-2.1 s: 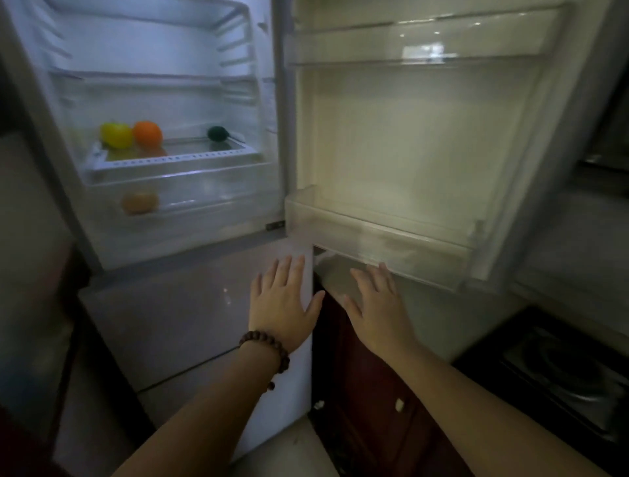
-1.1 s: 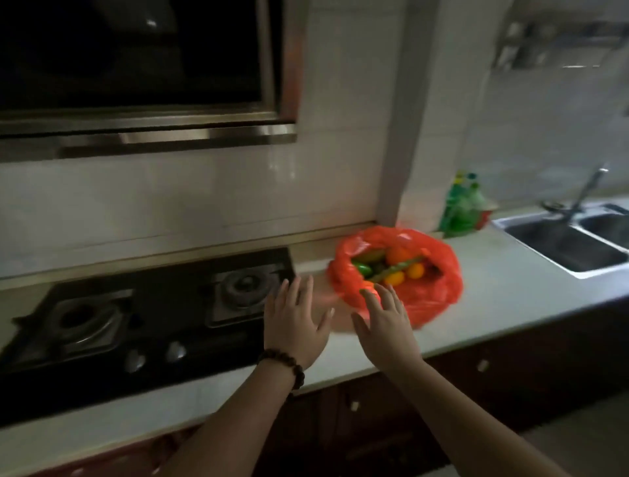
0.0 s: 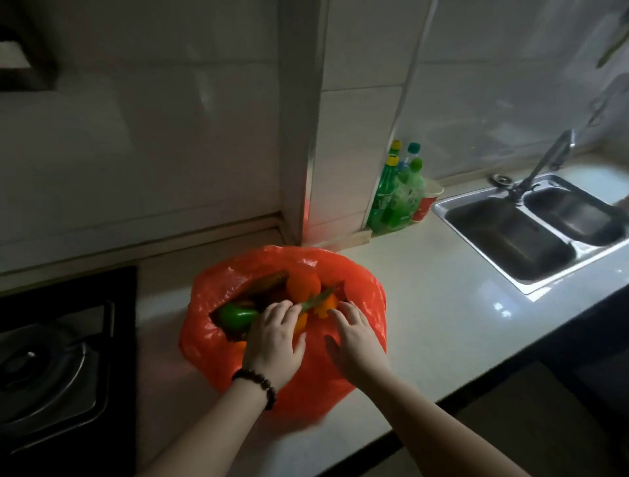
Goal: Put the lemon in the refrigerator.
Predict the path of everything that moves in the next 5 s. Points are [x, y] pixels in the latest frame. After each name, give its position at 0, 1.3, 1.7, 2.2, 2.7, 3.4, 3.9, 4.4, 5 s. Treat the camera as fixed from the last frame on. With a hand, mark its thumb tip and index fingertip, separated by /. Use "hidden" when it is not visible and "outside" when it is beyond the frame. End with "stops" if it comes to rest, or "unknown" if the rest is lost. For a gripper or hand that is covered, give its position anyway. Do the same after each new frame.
yellow lemon: [299, 321] [289, 311] [215, 365] hidden hidden hidden hidden hidden hidden
yellow lemon with dark tip: [325, 304] [323, 302] [264, 333] outside hidden hidden hidden hidden hidden
left hand: [303, 335]/[299, 308] [293, 330]/[277, 289] [243, 371]/[194, 354] unknown
right hand: [324, 331]/[328, 302] [325, 312]/[311, 290] [269, 353]/[248, 321] outside unknown

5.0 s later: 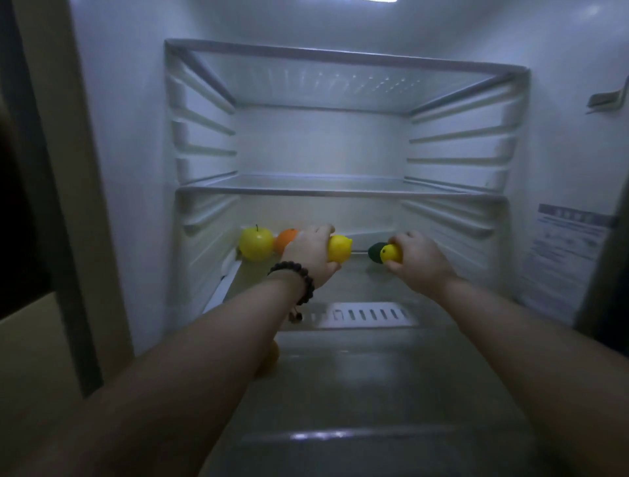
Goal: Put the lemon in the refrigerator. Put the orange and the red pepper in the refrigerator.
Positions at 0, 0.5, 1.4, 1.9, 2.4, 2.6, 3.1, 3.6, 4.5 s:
yellow lemon: [338, 248] [358, 247] [354, 252] stops
yellow lemon with dark tip: [391, 254] [388, 256] [387, 259] [394, 267] stops
left hand: [339, 261]/[331, 232] [353, 251]/[349, 236] [349, 261]/[332, 226] [404, 380]/[367, 298] unknown
right hand: [387, 261]/[391, 246] [384, 260]/[389, 246] [379, 257]/[387, 237] [441, 405]/[450, 347] unknown

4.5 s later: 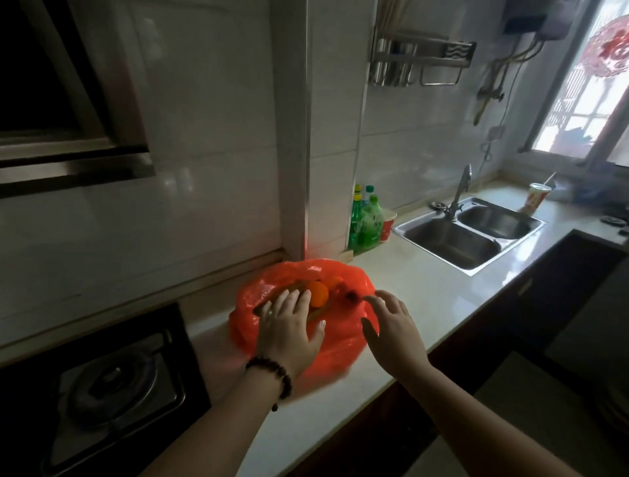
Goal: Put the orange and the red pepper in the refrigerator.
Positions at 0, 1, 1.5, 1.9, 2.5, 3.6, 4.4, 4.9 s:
orange: [316, 294] [319, 294] [320, 294] [324, 299] [294, 280] hidden hidden hidden
red bell pepper: [349, 297] [349, 297] [344, 293] [343, 295] [324, 266] hidden hidden hidden
red plastic bag: [303, 320] [312, 314] [322, 309] [322, 309] [322, 309] hidden hidden hidden
left hand: [322, 316]/[308, 285] [334, 287]/[326, 274] [332, 299]/[317, 273] [332, 305]/[320, 278] [312, 285]/[283, 260] unknown
right hand: [361, 318]/[365, 295] [350, 290]/[340, 280] [350, 301]/[339, 274] [349, 300]/[338, 276] [328, 279]/[321, 249] unknown

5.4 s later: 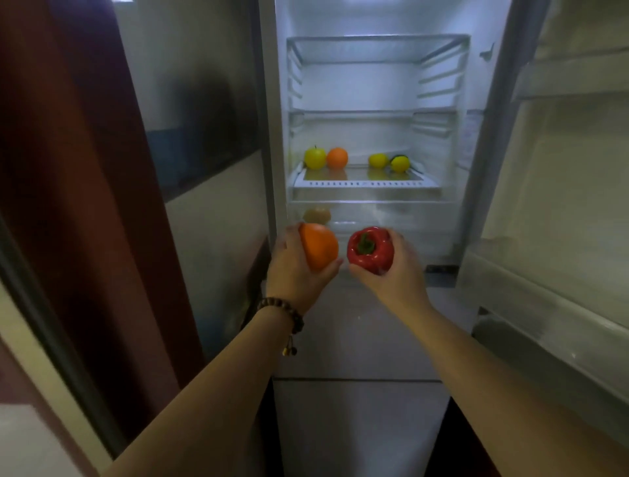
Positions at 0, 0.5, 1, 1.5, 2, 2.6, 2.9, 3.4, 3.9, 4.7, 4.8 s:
orange: [317, 246] [324, 180] [349, 143] [361, 149] [362, 155] [370, 158] stops
red bell pepper: [371, 250] [376, 190] [388, 146] [398, 147] [392, 152] [377, 141] [361, 147] [325, 198] [310, 218] [314, 224] [314, 224]
left hand: [340, 259]/[301, 219] [343, 189]/[313, 161] [360, 155]/[343, 130] [366, 159]/[360, 138] [365, 162]/[360, 139] [361, 150]/[351, 125] [335, 163]/[321, 147] [328, 215]/[314, 209] [326, 218]/[312, 207] [325, 220]/[311, 201] [323, 220]/[310, 198]
right hand: [346, 266]/[380, 227] [354, 199]/[383, 171] [372, 154]/[397, 131] [381, 153]/[402, 134] [378, 158]/[395, 139] [364, 147]/[384, 128] [351, 148]/[365, 134] [326, 198]/[326, 186] [312, 223]/[310, 221] [322, 192]/[320, 179] [327, 195]/[326, 182]

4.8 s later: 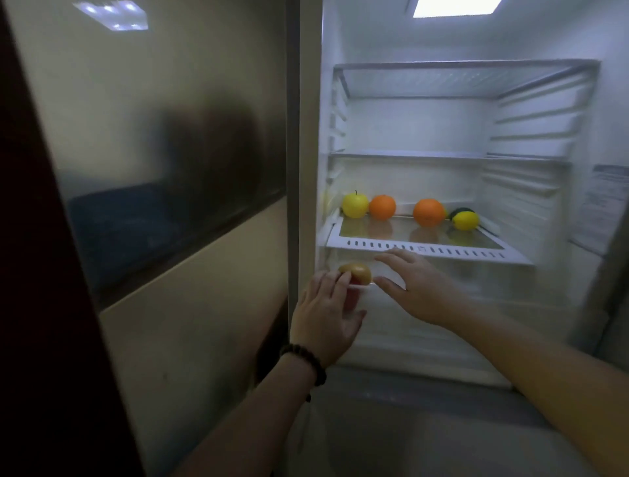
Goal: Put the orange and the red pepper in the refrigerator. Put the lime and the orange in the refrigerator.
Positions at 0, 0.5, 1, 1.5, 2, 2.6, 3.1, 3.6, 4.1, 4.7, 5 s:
left hand: [365, 308]/[349, 272] [400, 369]/[375, 310] outside unknown
right hand: [374, 275]/[372, 252] [443, 363]/[448, 326] outside unknown

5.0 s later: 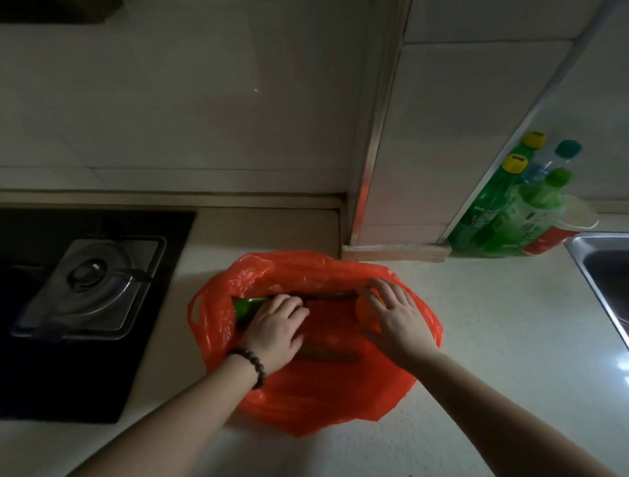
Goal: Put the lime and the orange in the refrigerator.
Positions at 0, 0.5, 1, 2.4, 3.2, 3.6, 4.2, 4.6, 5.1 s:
dark green lime: [297, 300] [296, 306] [243, 328] hidden hidden hidden hidden hidden hidden
orange: [368, 309] [370, 306] [325, 282] hidden hidden hidden hidden hidden hidden
left hand: [303, 335]/[306, 314] [288, 321]/[302, 293] [278, 306]/[268, 272] unknown
right hand: [358, 325]/[361, 288] [365, 322]/[364, 278] [312, 305]/[325, 250] unknown

